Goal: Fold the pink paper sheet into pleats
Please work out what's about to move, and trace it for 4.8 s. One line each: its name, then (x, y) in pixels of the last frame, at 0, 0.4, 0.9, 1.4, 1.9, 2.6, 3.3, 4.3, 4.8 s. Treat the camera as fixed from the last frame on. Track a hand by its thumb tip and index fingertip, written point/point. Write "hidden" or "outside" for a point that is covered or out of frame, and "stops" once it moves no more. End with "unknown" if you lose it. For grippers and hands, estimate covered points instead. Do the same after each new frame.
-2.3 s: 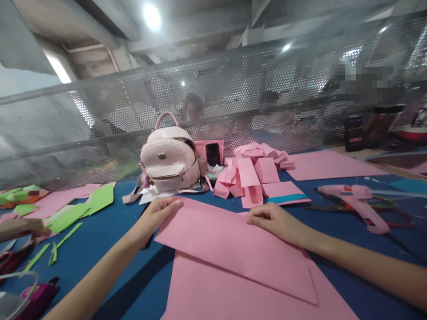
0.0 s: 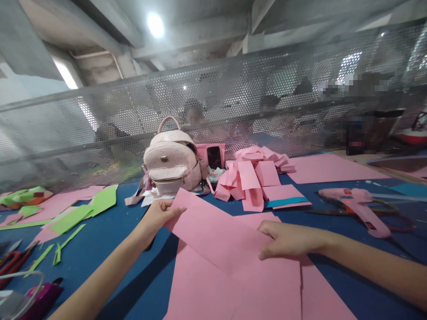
creased pink paper sheet: (230, 249) (226, 259) (226, 250) (227, 257) (229, 261) (229, 259) (220, 247) (202, 213) (199, 215)
left hand: (188, 208)/(189, 208) (197, 218)/(195, 215) (213, 233)/(207, 240) (214, 237)/(208, 218) (215, 238)/(209, 219) (215, 236)/(207, 218) (203, 217)/(200, 216) (181, 200)/(177, 200) (182, 202)/(177, 202)
right hand: (259, 258)/(263, 248) (257, 270)/(275, 251) (250, 260)/(248, 262) (247, 260)/(255, 267) (244, 257)/(264, 261) (243, 257)/(264, 262) (242, 246)/(265, 252) (246, 213)/(257, 222) (244, 223)/(250, 233)

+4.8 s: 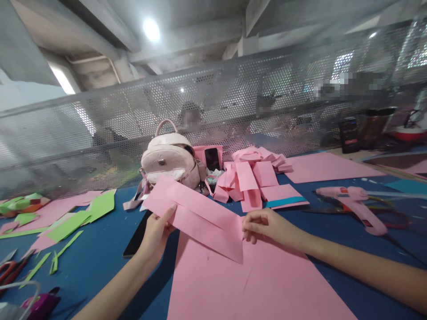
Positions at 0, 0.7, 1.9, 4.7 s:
creased pink paper sheet: (197, 218) (229, 265) (252, 257) (255, 249)
left hand: (180, 205)/(175, 206) (214, 248)/(206, 233) (196, 245)/(212, 225) (231, 284)/(218, 256)
right hand: (242, 225)/(248, 235) (240, 226)/(251, 239) (242, 255)/(227, 234) (228, 268)/(211, 244)

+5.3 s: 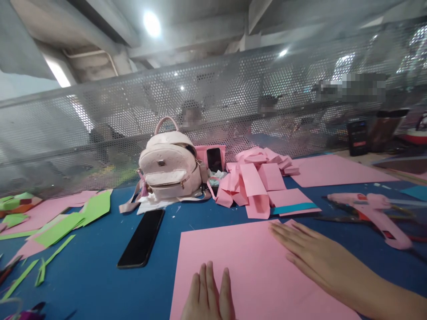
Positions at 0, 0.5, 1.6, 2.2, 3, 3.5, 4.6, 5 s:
creased pink paper sheet: (264, 267) (264, 269) (258, 295) (263, 284) outside outside outside outside
left hand: (238, 307)/(224, 271) (234, 306)/(226, 272) (214, 259)/(211, 265) (193, 232)/(207, 221) outside outside (269, 285)/(255, 300) (256, 292)/(233, 305)
right hand: (284, 258)/(263, 236) (300, 248)/(291, 222) (249, 258)/(243, 256) (267, 244)/(285, 248) (280, 260)/(267, 247) (246, 315)/(244, 318) (288, 280)/(286, 280) (301, 264)/(310, 265)

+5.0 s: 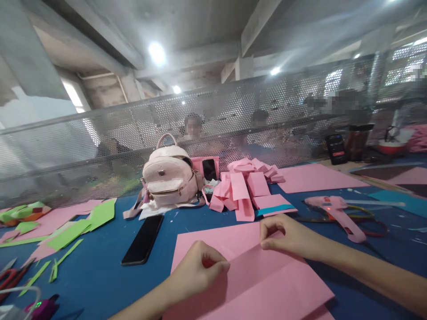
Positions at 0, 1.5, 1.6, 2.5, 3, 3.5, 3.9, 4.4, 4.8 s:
creased pink paper sheet: (250, 286) (235, 279) (234, 277) (224, 261) (224, 265) (221, 267) (220, 262) (224, 248) (227, 251)
left hand: (226, 264)/(208, 271) (201, 269)/(219, 240) (200, 264)/(216, 241) (228, 272)/(219, 241) (222, 276)/(216, 252) (190, 256)/(206, 248) (191, 237)/(200, 240) (231, 290)/(232, 260) (228, 296)/(225, 264)
right hand: (261, 245)/(268, 246) (255, 240)/(250, 241) (255, 242)/(241, 238) (234, 266)/(224, 239) (233, 267)/(226, 245) (235, 256)/(225, 247) (247, 242)/(232, 242) (237, 229)/(233, 230) (236, 233)/(231, 234)

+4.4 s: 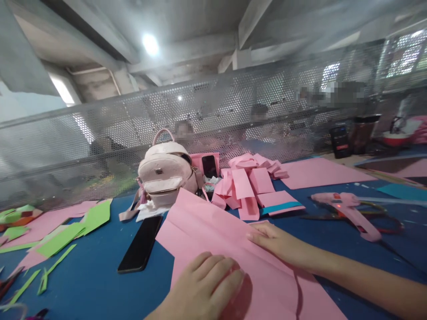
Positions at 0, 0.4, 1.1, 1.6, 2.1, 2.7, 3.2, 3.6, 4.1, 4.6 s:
creased pink paper sheet: (230, 256) (234, 258) (244, 267) (248, 272) (234, 272) (245, 300) (242, 303) (237, 289) stops
left hand: (242, 308)/(241, 270) (237, 311)/(233, 274) (225, 287)/(241, 278) (223, 292)/(229, 295) outside/(207, 313) outside outside (195, 293)/outside outside outside
right hand: (245, 234)/(238, 234) (244, 239)/(237, 237) (251, 252)/(242, 268) (253, 250)/(236, 268) (306, 292)/(300, 283) outside unknown

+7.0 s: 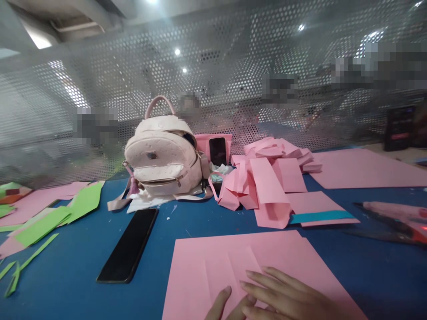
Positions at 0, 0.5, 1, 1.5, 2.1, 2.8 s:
creased pink paper sheet: hidden hidden (242, 281) (250, 319) (279, 310) outside

